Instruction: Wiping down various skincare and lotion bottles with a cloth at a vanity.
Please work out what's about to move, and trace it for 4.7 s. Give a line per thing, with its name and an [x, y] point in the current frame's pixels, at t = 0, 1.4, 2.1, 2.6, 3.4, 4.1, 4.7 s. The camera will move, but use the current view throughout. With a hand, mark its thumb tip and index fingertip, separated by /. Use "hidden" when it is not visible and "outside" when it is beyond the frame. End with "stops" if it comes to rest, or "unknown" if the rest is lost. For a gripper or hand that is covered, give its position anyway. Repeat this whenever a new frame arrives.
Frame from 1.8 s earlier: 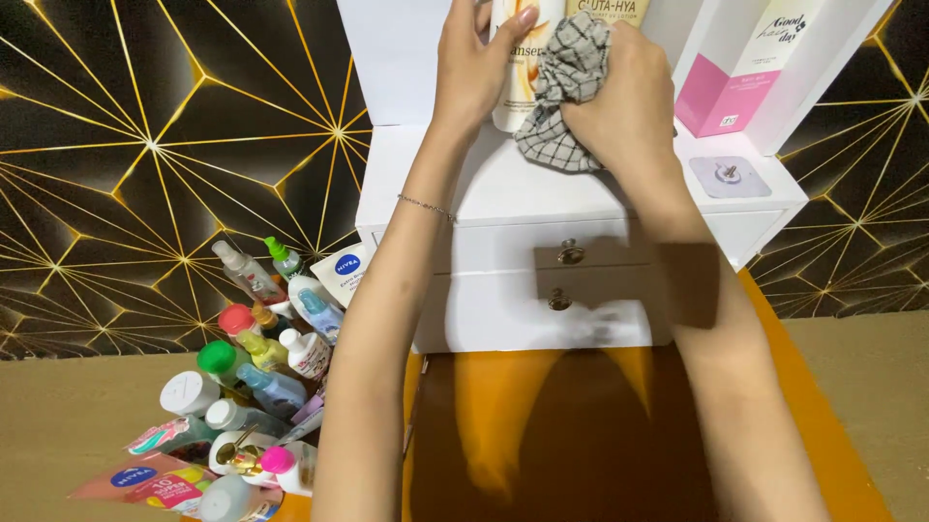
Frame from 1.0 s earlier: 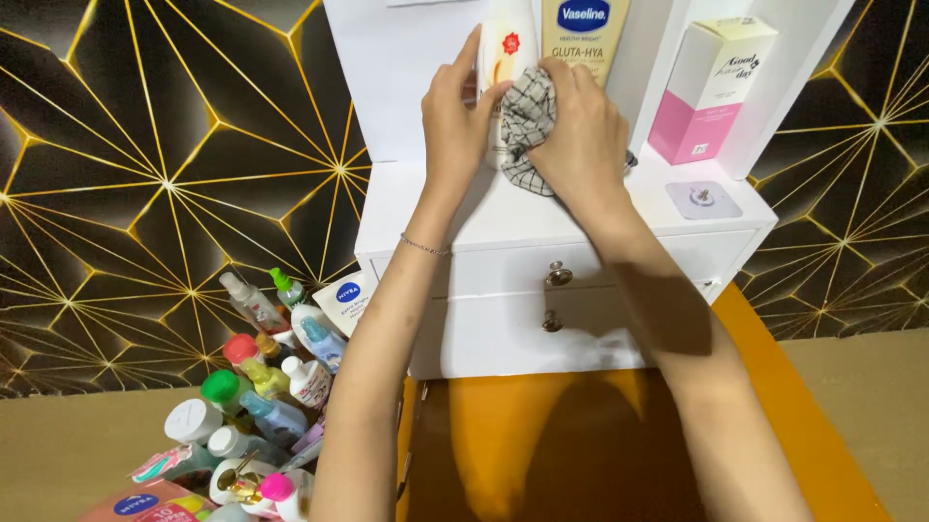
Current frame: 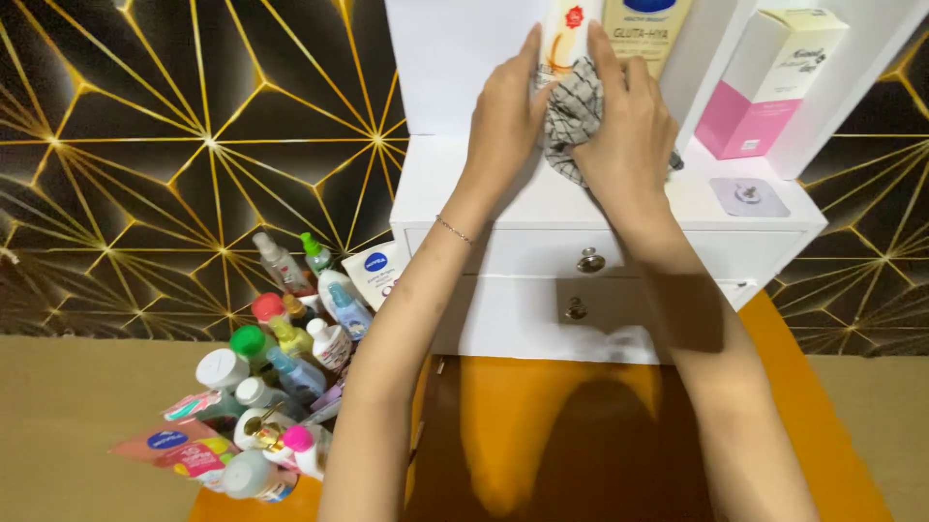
white milk cleanser bottle: [559, 61] [532, 92] stops
grey checkered cloth: [575, 116] [397, 171] [377, 184] [476, 189] [595, 163] [449, 306] [406, 331]
white Nivea lotion tube: [380, 276] [364, 287] [276, 199] [373, 196] [465, 232] [437, 242] [338, 246]
left hand: [546, 87]/[527, 22] [335, 268]/[340, 255] [221, 154]/[222, 167] [334, 114]/[311, 132] [428, 216]/[462, 190] [360, 253]/[425, 172] [269, 267]/[304, 188]
right hand: [586, 134]/[595, 26] [309, 250]/[296, 180] [338, 213]/[352, 151] [435, 169]/[438, 137] [620, 141]/[659, 102] [411, 322]/[425, 262] [375, 350]/[368, 287]

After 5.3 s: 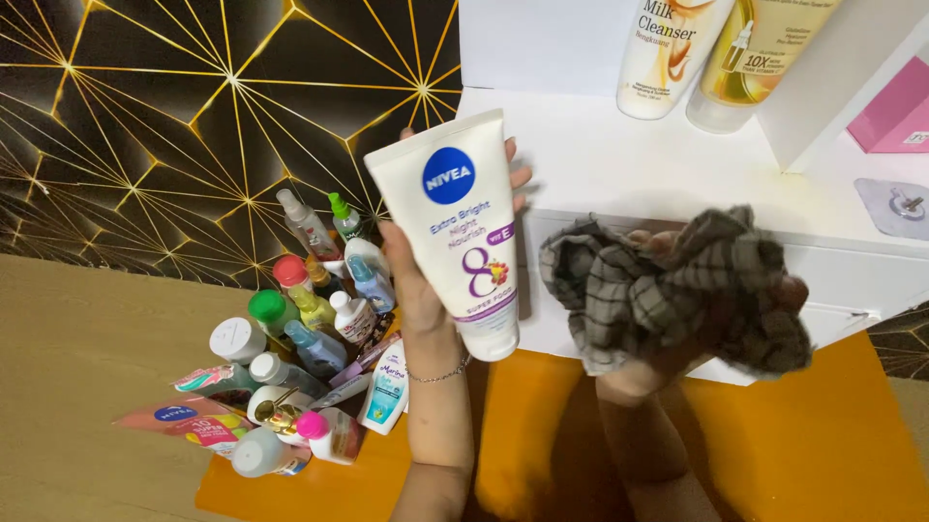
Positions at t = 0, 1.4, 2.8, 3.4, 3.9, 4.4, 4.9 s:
grey checkered cloth: [668, 294] [492, 290] [595, 282] [584, 155] [624, 143] [593, 163] [611, 178]
white Nivea lotion tube: [462, 235] [445, 206] [406, 218] [434, 223] [496, 196] [475, 206] [461, 246]
left hand: [377, 221]/[412, 129] [375, 201]/[440, 137] [327, 205]/[386, 136] [351, 204]/[413, 134] [416, 140]/[497, 93] [395, 169]/[465, 113] [378, 212]/[441, 149]
right hand: [515, 282]/[540, 249] [460, 358]/[511, 228] [658, 284]/[703, 214] [631, 108]/[647, 53] [689, 85]/[687, 93] [589, 198]/[654, 105] [631, 186]/[619, 123]

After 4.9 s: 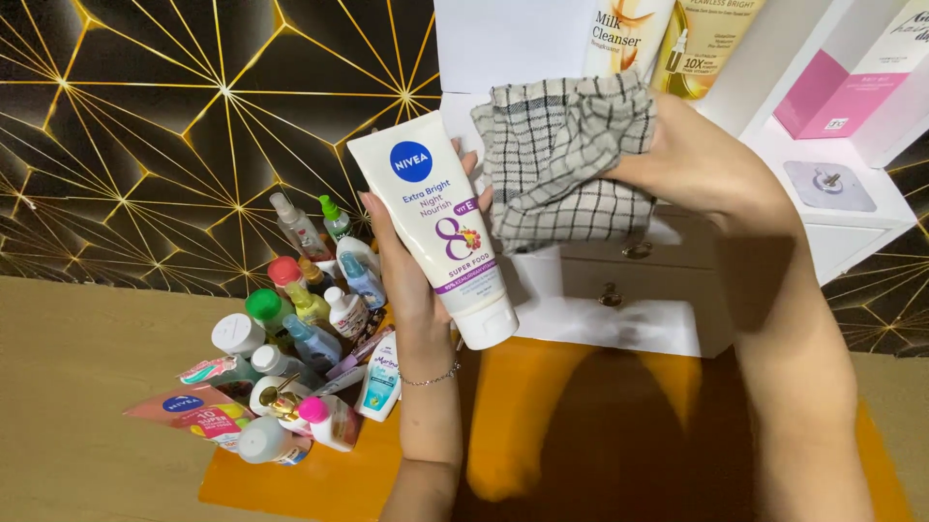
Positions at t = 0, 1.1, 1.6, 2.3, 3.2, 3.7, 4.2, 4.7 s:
grey checkered cloth: [566, 160] [439, 216] [438, 306] [383, 291] [394, 279] [488, 272] [567, 189] [414, 276]
white Nivea lotion tube: [437, 225] [443, 236] [414, 210] [307, 216] [317, 215] [392, 200] [376, 203] [373, 177]
left hand: [361, 194]/[416, 139] [427, 267]/[433, 226] [353, 205]/[408, 149] [239, 232]/[278, 151] [265, 243]/[292, 166] [372, 212]/[284, 152] [354, 216]/[371, 187] [447, 226]/[452, 222]
right hand: [582, 165]/[572, 112] [436, 265]/[435, 193] [444, 340]/[425, 297] [395, 325]/[363, 280] [411, 333]/[381, 251] [454, 276]/[451, 227] [541, 253]/[538, 236] [415, 331]/[394, 267]

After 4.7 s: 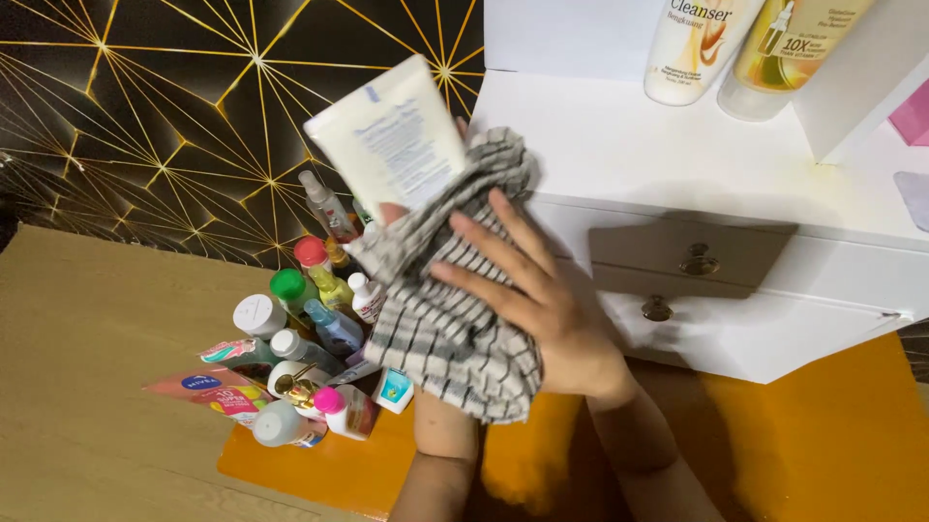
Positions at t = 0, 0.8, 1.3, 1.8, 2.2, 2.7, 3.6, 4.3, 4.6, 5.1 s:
grey checkered cloth: [450, 283] [570, 279] [632, 216] [570, 200] [554, 194] [525, 200] [494, 251] [414, 273] [435, 248] [458, 259]
white Nivea lotion tube: [409, 167] [451, 201] [481, 199] [486, 200] [470, 199] [450, 192] [434, 165] [366, 175] [416, 163] [408, 206]
left hand: [485, 224]/[491, 218] [417, 192]/[458, 156] [447, 204]/[489, 170] [494, 232]/[507, 180] [477, 214]/[488, 177] [432, 226]/[463, 174] [428, 225]/[448, 182] [305, 204]/[370, 134] [374, 186]/[420, 156] [354, 211]/[405, 181]
right hand: [447, 340]/[429, 274] [550, 316]/[550, 242] [709, 240]/[674, 207] [600, 243]/[691, 216] [558, 263]/[573, 205] [475, 330]/[523, 214] [502, 419]/[544, 294] [426, 348]/[403, 303] [473, 298]/[432, 260] [497, 286]/[515, 242]

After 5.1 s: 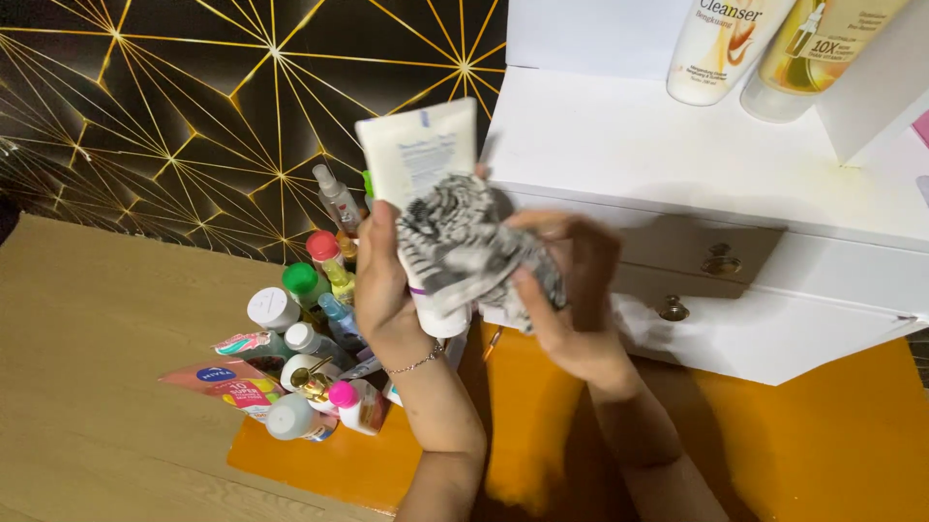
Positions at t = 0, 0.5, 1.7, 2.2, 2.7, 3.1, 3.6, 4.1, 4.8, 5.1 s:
grey checkered cloth: [476, 249] [454, 235] [526, 208] [435, 267] [530, 206] [504, 234] [608, 203] [510, 252] [482, 250] [555, 215]
white Nivea lotion tube: [427, 196] [425, 192] [495, 227] [337, 194] [407, 202] [378, 201] [536, 250] [496, 188] [479, 186] [526, 221]
left hand: [374, 199]/[423, 170] [366, 185]/[435, 141] [456, 206]/[495, 220] [270, 220]/[312, 139] [389, 215]/[343, 126] [416, 219]/[362, 154] [527, 243]/[538, 188] [425, 196]/[439, 109] [423, 173]/[447, 98] [480, 194]/[515, 122]
right hand: [513, 278]/[534, 233] [494, 279]/[493, 214] [511, 247]/[539, 187] [424, 329]/[444, 249] [533, 299]/[541, 169] [497, 274]/[522, 191] [556, 244]/[621, 186] [485, 320]/[481, 258] [478, 311]/[465, 255] [509, 270]/[538, 203]

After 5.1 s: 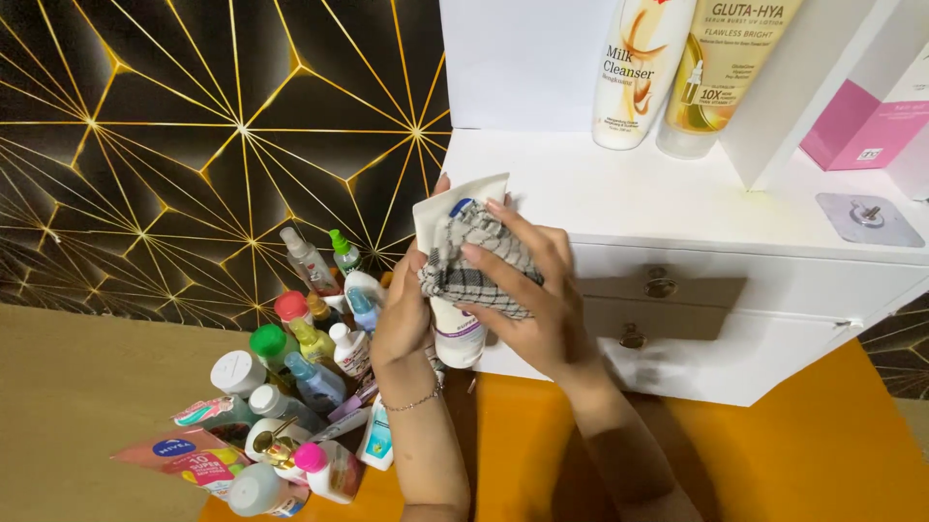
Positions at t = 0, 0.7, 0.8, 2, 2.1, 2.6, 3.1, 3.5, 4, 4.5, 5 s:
grey checkered cloth: [482, 261] [486, 256] [502, 250] [423, 297] [439, 285] [440, 305] [536, 243] [443, 312] [531, 258] [548, 248] [476, 295]
white Nivea lotion tube: [459, 268] [451, 285] [462, 286] [369, 215] [398, 216] [378, 210] [505, 252] [361, 228] [360, 294] [381, 278] [360, 217]
left hand: [411, 248]/[445, 184] [419, 267]/[463, 201] [438, 254]/[480, 205] [282, 231]/[292, 160] [327, 219]/[344, 151] [303, 217]/[317, 152] [464, 225]/[497, 172] [284, 242]/[281, 180] [285, 329]/[279, 239] [385, 310]/[341, 213] [339, 237]/[386, 164]
right hand: [451, 314]/[460, 252] [473, 310]/[503, 268] [489, 289]/[510, 244] [436, 348]/[399, 299] [447, 334]/[426, 283] [451, 329]/[430, 299] [513, 271]/[528, 239] [453, 350]/[436, 316] [476, 307]/[500, 238] [504, 289]/[580, 228] [464, 323]/[464, 274]

